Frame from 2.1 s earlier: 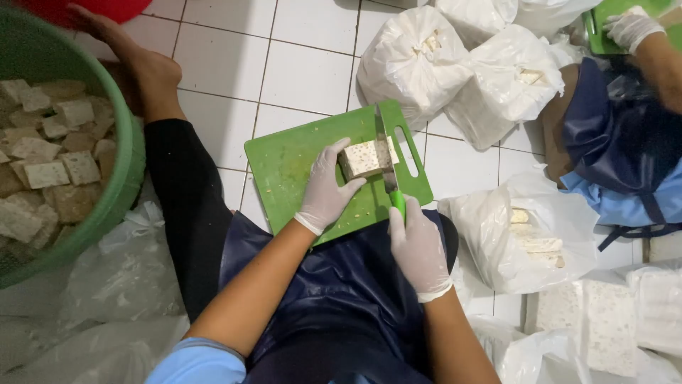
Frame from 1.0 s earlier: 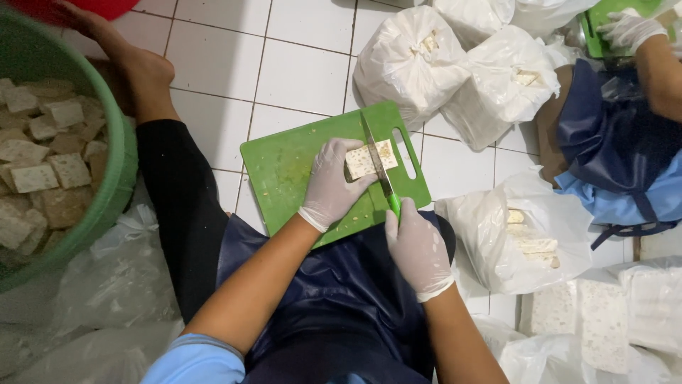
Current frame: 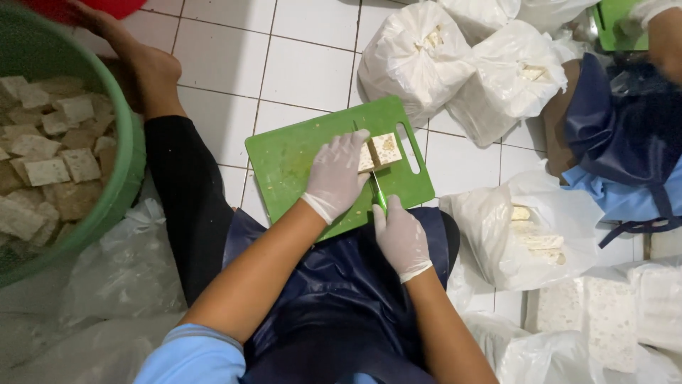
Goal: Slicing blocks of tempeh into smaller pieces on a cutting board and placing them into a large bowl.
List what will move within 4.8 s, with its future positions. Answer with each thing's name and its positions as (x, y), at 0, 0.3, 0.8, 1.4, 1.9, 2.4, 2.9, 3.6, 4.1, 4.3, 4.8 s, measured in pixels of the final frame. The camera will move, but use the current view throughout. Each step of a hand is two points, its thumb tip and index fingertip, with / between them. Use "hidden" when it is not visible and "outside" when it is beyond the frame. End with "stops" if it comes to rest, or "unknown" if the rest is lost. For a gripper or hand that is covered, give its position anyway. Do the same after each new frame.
green-handled knife: (375, 181) (365, 172) (350, 177) (346, 183) (341, 177) (330, 182) (330, 192) (355, 231) (396, 266) (395, 258) (406, 250)
small tempeh block: (362, 158) (333, 165) (327, 167) (330, 165) (326, 165) (325, 165) (326, 166) (330, 168) (336, 173) (282, 159) hidden
left hand: (365, 175)/(364, 135) (340, 186)/(326, 142) (343, 183)/(327, 151) (344, 178)/(328, 150) (330, 189)/(306, 146) (325, 185)/(305, 158) (327, 188)/(307, 161) (330, 191)/(308, 149) (346, 181)/(344, 149) (297, 164)/(281, 133) (40, 52)/outside
right hand: (378, 209)/(388, 213) (372, 210)/(381, 213) (359, 216)/(369, 220) (354, 214)/(365, 215) (351, 221)/(362, 220) (341, 222)/(352, 218) (338, 222)/(352, 222) (370, 265)/(383, 266) (414, 295)/(421, 311) (416, 288)/(418, 300) (426, 284)/(430, 298)

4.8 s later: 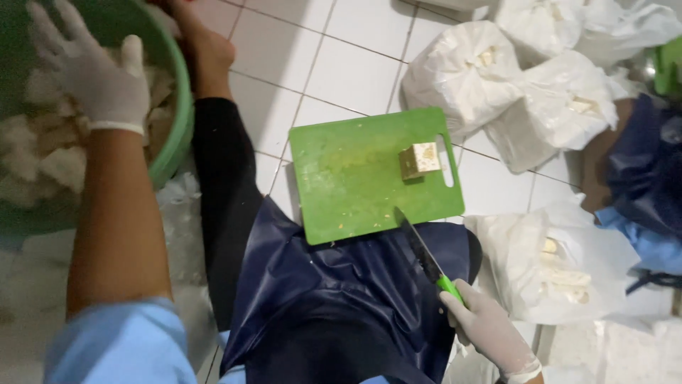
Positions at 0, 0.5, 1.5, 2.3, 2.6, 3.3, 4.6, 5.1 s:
green-handled knife: (429, 261) (472, 264) (406, 193) (393, 188) (394, 195) (389, 189) (388, 214) (418, 263)
small tempeh block: (420, 160) (425, 153) (383, 169) (383, 169) (382, 167) (383, 163) (383, 161) (387, 168)
left hand: (126, 35)/(59, 1) (427, 187)/(435, 147) (392, 187)/(380, 156) (389, 182)/(382, 157) (389, 178)/(383, 156) (377, 179)/(366, 155) (377, 176)/(365, 153) (395, 185)/(400, 141)
right hand: (446, 298)/(449, 313) (483, 302)/(479, 318) (406, 227)/(412, 223) (395, 223)/(405, 226) (393, 228)/(404, 235) (392, 227)/(398, 232) (391, 245)/(401, 250) (431, 297)/(439, 309)

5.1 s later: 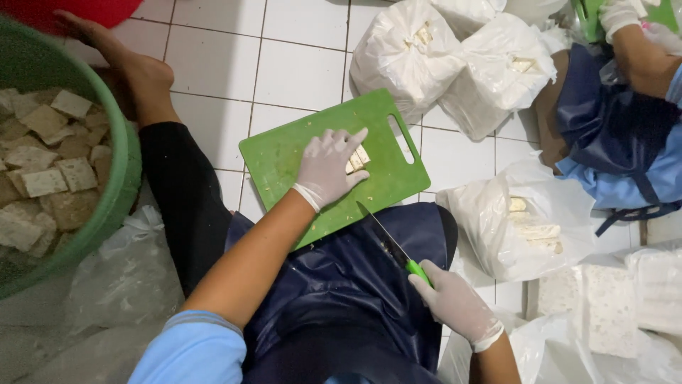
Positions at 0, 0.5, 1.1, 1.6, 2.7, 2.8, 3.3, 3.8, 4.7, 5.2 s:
green-handled knife: (397, 247) (410, 238) (442, 171) (429, 155) (420, 176) (420, 176) (420, 176) (420, 176) (420, 176) (419, 167)
green cutting board: (334, 167) (334, 167) (334, 167) (339, 165) (347, 166) (347, 166) (346, 169) (352, 171) (344, 161) (344, 161)
small tempeh block: (353, 158) (183, 126) (29, 124) stops
long tempeh slab: hidden hidden hidden hidden hidden hidden (523, 230) (582, 203) (367, 159) (351, 162)
left hand: (364, 173)/(362, 128) (202, 124)/(168, 95) (253, 166)/(214, 138) (292, 184)/(270, 164) (296, 190)/(286, 171) (297, 190)/(285, 169) (297, 193)/(288, 176) (301, 194)/(291, 174) (328, 169)/(306, 139) (320, 163)/(304, 139)
right hand: (415, 279)/(424, 289) (428, 266)/(430, 283) (439, 204)/(439, 196) (419, 184)/(425, 178) (546, 234)/(547, 218) (534, 235)/(533, 214) (505, 240)/(503, 222) (572, 216)/(599, 204) (448, 154)/(431, 148) (432, 207)/(438, 179)

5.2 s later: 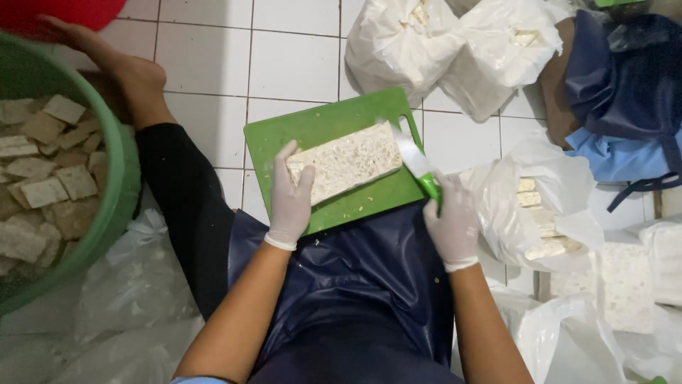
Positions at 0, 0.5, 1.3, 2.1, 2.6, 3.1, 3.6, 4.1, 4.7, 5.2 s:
green-handled knife: (416, 162) (393, 236) (391, 233) (390, 233) (385, 230) (380, 230) (377, 231) (369, 208) (362, 200) (388, 184)
left hand: (312, 167)/(294, 143) (344, 193)/(314, 141) (343, 186)/(310, 143) (342, 188)/(311, 144) (335, 194)/(313, 143) (333, 194)/(313, 144) (335, 195)/(312, 146) (336, 196)/(306, 143) (341, 194)/(308, 145) (341, 200)/(312, 147)
right hand: (432, 203)/(436, 173) (418, 284)/(414, 250) (416, 280)/(410, 244) (418, 281)/(411, 244) (405, 279)/(403, 244) (396, 275)/(396, 244) (389, 277)/(392, 246) (386, 254)/(388, 220) (378, 246)/(379, 214) (405, 228)/(404, 200)

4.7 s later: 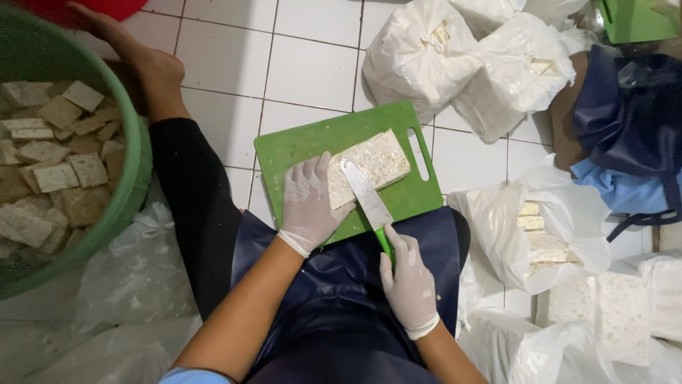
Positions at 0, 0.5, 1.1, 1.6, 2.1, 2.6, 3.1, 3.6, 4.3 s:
green-handled knife: (374, 211) (400, 197) (400, 217) (399, 222) (407, 216) (416, 209) (430, 196) (442, 194) (460, 203)
long tempeh slab: (354, 172) (354, 171) (354, 187) (350, 189) (351, 192) (350, 191) (350, 195) (352, 199) (342, 200)
left hand: (352, 204)/(325, 154) (351, 210)/(328, 156) (344, 223)/(326, 163) (371, 197)/(367, 194) (375, 202)/(366, 204) (376, 205)/(366, 205) (373, 209)/(360, 208) (373, 210)/(361, 208) (385, 186)/(367, 191)
right hand: (386, 258)/(390, 226) (414, 242)/(415, 214) (415, 262)/(420, 233) (414, 265)/(419, 237) (428, 244)/(423, 223) (442, 230)/(435, 215) (458, 214)/(453, 202) (471, 216)/(463, 197) (448, 219)/(465, 189)

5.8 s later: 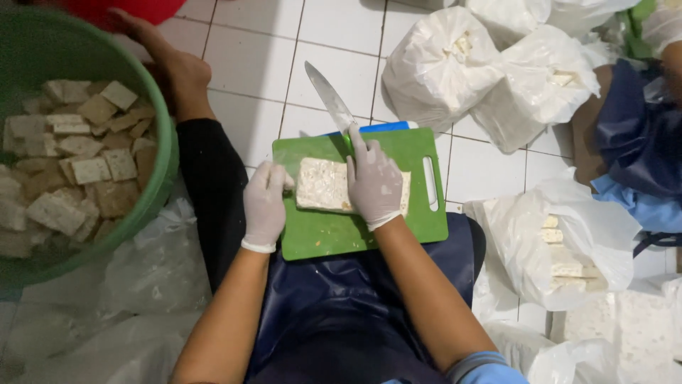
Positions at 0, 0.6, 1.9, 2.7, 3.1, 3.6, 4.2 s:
green-handled knife: (338, 113) (319, 123) (416, 156) (422, 180) stops
long tempeh slab: (353, 188) (346, 193) (354, 179) (357, 209) (365, 213) (360, 163) (357, 170)
clear plastic wrapper: (290, 183) (252, 194) (303, 173) (333, 189) (343, 183) (242, 198) (160, 284)
left hand: (285, 170)/(288, 189) (172, 171)/(179, 189) (296, 160)/(294, 166) (338, 162)/(341, 175) (317, 164)/(320, 176) (182, 224)/(187, 212) (173, 272)/(174, 270)
right hand: (349, 160)/(353, 124) (341, 166)/(337, 130) (420, 195)/(422, 168) (345, 235)/(352, 173) (362, 229)/(377, 197) (404, 159)/(413, 146) (398, 180)/(416, 155)

